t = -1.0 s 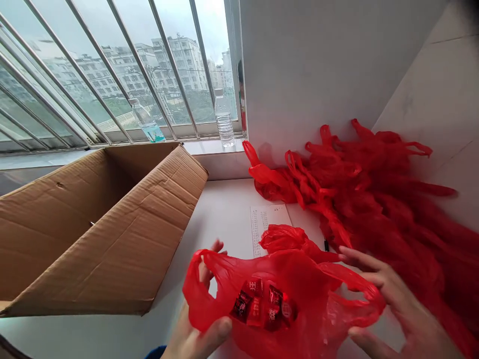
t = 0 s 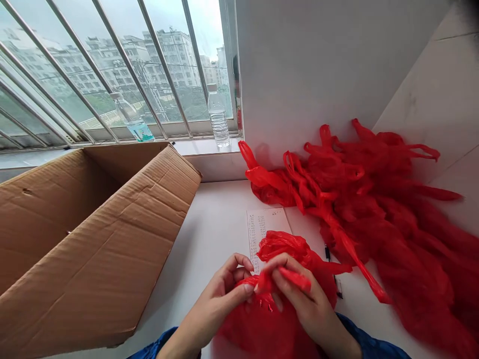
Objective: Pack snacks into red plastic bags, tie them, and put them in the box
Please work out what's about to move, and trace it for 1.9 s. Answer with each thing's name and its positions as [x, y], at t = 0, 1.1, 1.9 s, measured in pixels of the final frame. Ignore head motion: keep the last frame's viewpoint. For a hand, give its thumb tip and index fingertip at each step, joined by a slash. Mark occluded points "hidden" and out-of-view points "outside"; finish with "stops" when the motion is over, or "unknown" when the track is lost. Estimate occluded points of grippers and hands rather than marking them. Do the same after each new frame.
red plastic bag of snacks: [263, 319] [257, 322] [247, 313]
left hand: [256, 282]/[253, 275] [210, 296]/[208, 271] [255, 315]/[261, 283]
right hand: [274, 273]/[258, 272] [315, 354]/[310, 308] [267, 332]/[257, 286]

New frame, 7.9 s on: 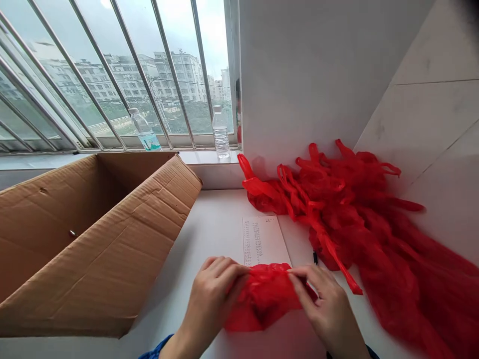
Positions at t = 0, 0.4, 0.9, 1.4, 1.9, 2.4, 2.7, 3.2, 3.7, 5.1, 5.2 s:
red plastic bag of snacks: [263, 296] [263, 295] [270, 288] [256, 306] [263, 299] stops
left hand: [244, 275]/[248, 275] [213, 289]/[221, 287] [267, 330]/[263, 322] [223, 305]/[228, 299] [237, 288]/[241, 291] [235, 294]/[237, 290] [235, 286]/[238, 278] [241, 276]/[245, 268] [262, 315]/[266, 304] [254, 308]/[263, 295] [253, 302]/[261, 292]
right hand: [296, 276]/[292, 279] [309, 305]/[307, 293] unknown

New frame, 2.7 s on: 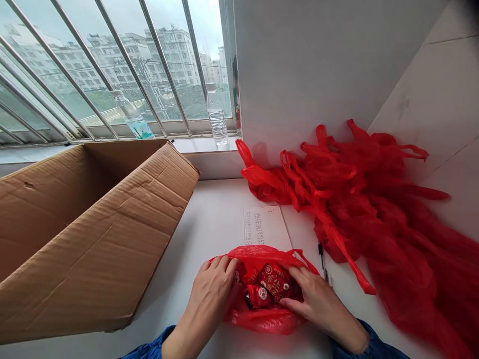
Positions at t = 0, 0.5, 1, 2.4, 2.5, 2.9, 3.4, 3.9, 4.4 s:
red plastic bag of snacks: [263, 291] [264, 290] [263, 291] [264, 290] [264, 290] [265, 293] [265, 302] [274, 317] [249, 320]
left hand: [235, 280]/[238, 272] [241, 270]/[244, 262] [262, 310]/[267, 299] [254, 303]/[263, 291] [253, 298]/[261, 287] [221, 277]/[230, 261] [210, 300]/[198, 315] [190, 283]/[191, 270] [205, 284]/[217, 265]
right hand: [285, 299]/[278, 265] [284, 300]/[278, 264] [283, 299]/[278, 263] [288, 289]/[280, 265] [289, 289]/[281, 265] [294, 293]/[286, 276] [325, 288]/[326, 263] [375, 309]/[369, 321] outside/[272, 261]

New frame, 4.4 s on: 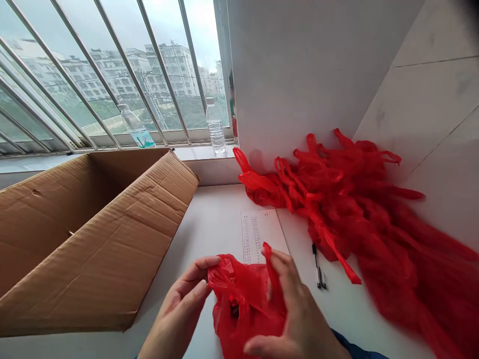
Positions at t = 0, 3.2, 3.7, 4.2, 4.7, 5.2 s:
red plastic bag of snacks: [247, 307] [257, 285] [254, 289] [249, 289] [257, 301] [263, 307]
left hand: [207, 277]/[218, 262] [259, 286]/[256, 286] [258, 277]/[248, 274] [232, 262]/[233, 262] [208, 276]/[204, 254] [249, 324]/[250, 282]

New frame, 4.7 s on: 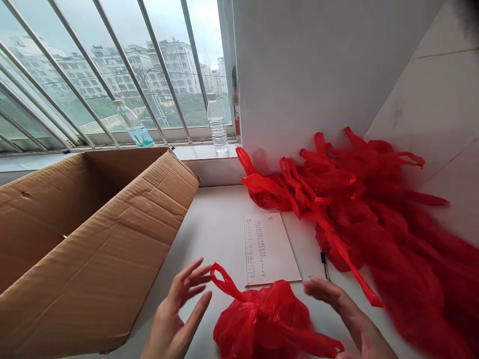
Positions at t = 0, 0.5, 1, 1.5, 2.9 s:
red plastic bag of snacks: [263, 323] [272, 332] [265, 328] [264, 317] [264, 327]
left hand: [208, 293]/[204, 266] [255, 350]/[255, 298] [259, 337]/[264, 292] [262, 339]/[265, 299] [268, 354]/[266, 298]

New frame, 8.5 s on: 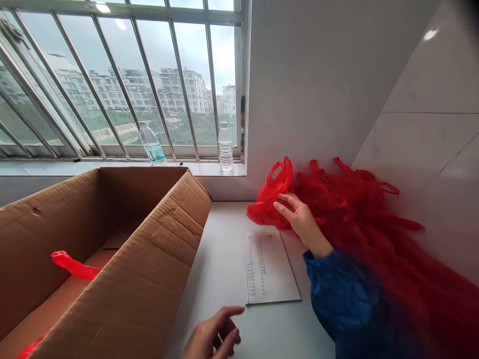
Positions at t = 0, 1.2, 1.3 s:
red plastic bag of snacks: [271, 202] [291, 305] [287, 307]
left hand: [238, 326]/[245, 313] [254, 303]/[264, 263] [254, 312]/[257, 272]
right hand: [275, 202]/[274, 196] [338, 333]/[327, 297] [337, 327]/[323, 300]

